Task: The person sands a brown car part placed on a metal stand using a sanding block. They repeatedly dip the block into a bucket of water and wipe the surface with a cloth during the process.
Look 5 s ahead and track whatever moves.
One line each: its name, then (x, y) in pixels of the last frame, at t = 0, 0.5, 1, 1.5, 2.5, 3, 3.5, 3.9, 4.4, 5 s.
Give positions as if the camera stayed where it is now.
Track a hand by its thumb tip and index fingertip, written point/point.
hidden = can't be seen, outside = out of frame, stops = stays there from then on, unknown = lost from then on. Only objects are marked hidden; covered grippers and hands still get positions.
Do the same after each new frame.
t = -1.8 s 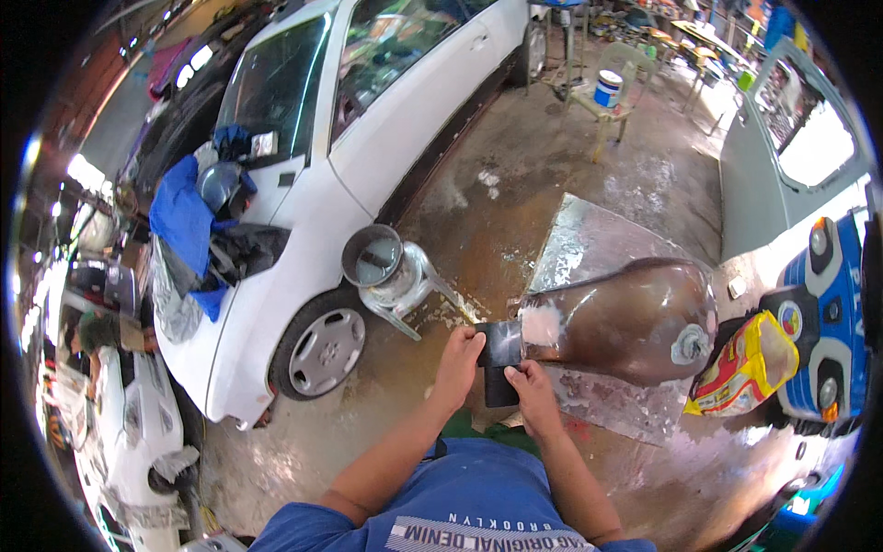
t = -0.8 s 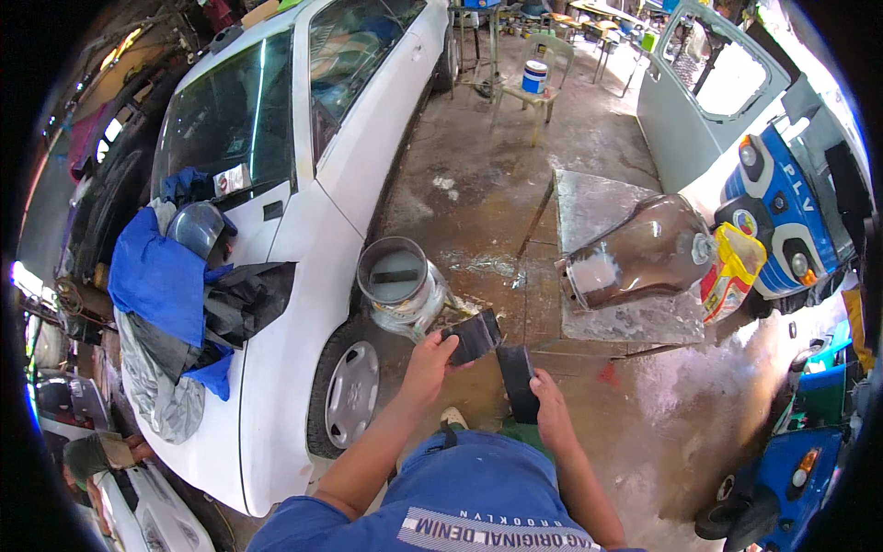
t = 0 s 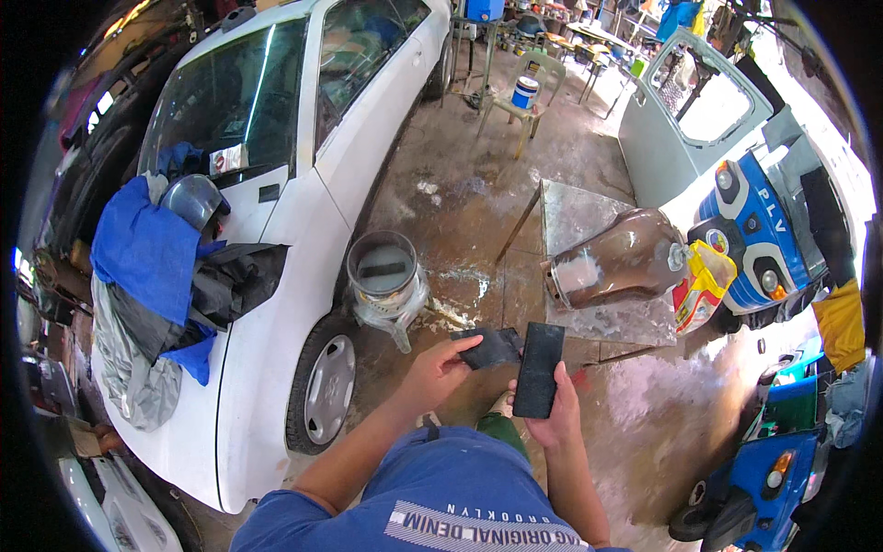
black rectangular sanding block: (538, 370) (483, 394) (489, 383) (491, 385) (435, 383) hidden hidden hidden (560, 261) (576, 268)
dark sandpaper sheet: (488, 346) (462, 374) (460, 357) (479, 368) (430, 363) (436, 325) (484, 301) (519, 282) (558, 261) (575, 269)
left hand: (458, 375)/(479, 343) (445, 364)/(461, 360) (437, 351)/(459, 340) (459, 366)/(481, 346) (414, 357)/(424, 350) (405, 349)/(400, 344) (392, 422)/(396, 427) (430, 431)/(428, 436) (563, 313)/(557, 311) (565, 277)/(562, 279)
right hand: (564, 363)/(531, 357) (479, 418)/(480, 386) (479, 403)/(506, 356) (475, 405)/(505, 358) (448, 349)/(448, 334) (391, 340)/(381, 318) (401, 299)/(402, 297) (398, 298)/(401, 299) (567, 266)/(558, 258) (586, 275)/(574, 270)

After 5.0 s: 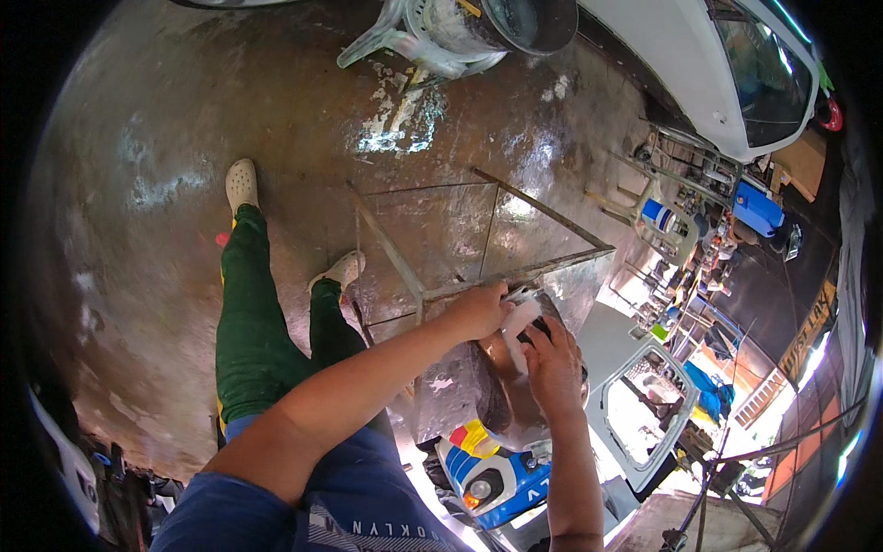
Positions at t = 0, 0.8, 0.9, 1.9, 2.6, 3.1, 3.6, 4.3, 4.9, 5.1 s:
black rectangular sanding block: (535, 333) (544, 308) (546, 310) (549, 313) (538, 323) (541, 321) (542, 323) (543, 325) (540, 326) (549, 356)
dark sandpaper sheet: (534, 331) (544, 307) (546, 309) (547, 311) (538, 322) (539, 320) (541, 322) (541, 323) (539, 325) (548, 354)
left hand: (513, 309)/(502, 297) (521, 309)/(526, 314) (520, 311)/(525, 314) (519, 310)/(523, 313) (518, 317)/(520, 314) stops
right hand: (527, 350)/(532, 328) (532, 330)/(537, 313) (532, 331)/(536, 314) (536, 330)/(538, 314) (536, 336)/(537, 319) (536, 337)/(539, 321) (534, 338)/(537, 319) (536, 341)/(537, 323) (534, 343)/(536, 321) (540, 364)/(542, 342)

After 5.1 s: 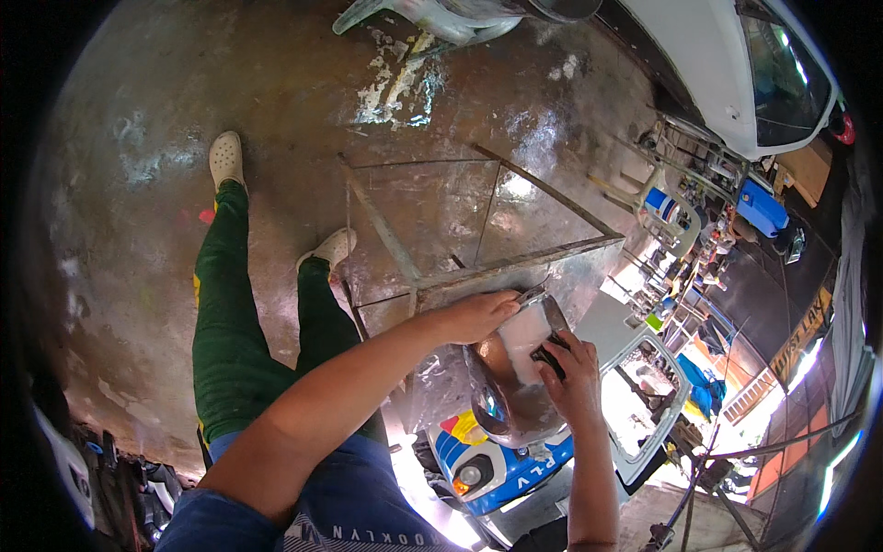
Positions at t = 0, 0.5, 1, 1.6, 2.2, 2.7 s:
black rectangular sanding block: (553, 355) (551, 345) (546, 320) (522, 397) (353, 435) (449, 390)
dark sandpaper sheet: (552, 353) (549, 345) (545, 320) (521, 395) (355, 432) (451, 388)
brown fuel tank with filler patch: (517, 377) (518, 378) (517, 377) (533, 361) (517, 367) (523, 380)
left hand: (518, 309)/(518, 307) (515, 311)/(507, 313) (513, 313)/(506, 313) (501, 311)/(501, 307) (495, 272)/(492, 282) (511, 284)/(496, 302)
right hand: (543, 363)/(546, 340) (538, 356)/(543, 332) (537, 338)/(542, 317) (502, 403)/(515, 386) (337, 435)/(360, 427) (435, 377)/(461, 384)

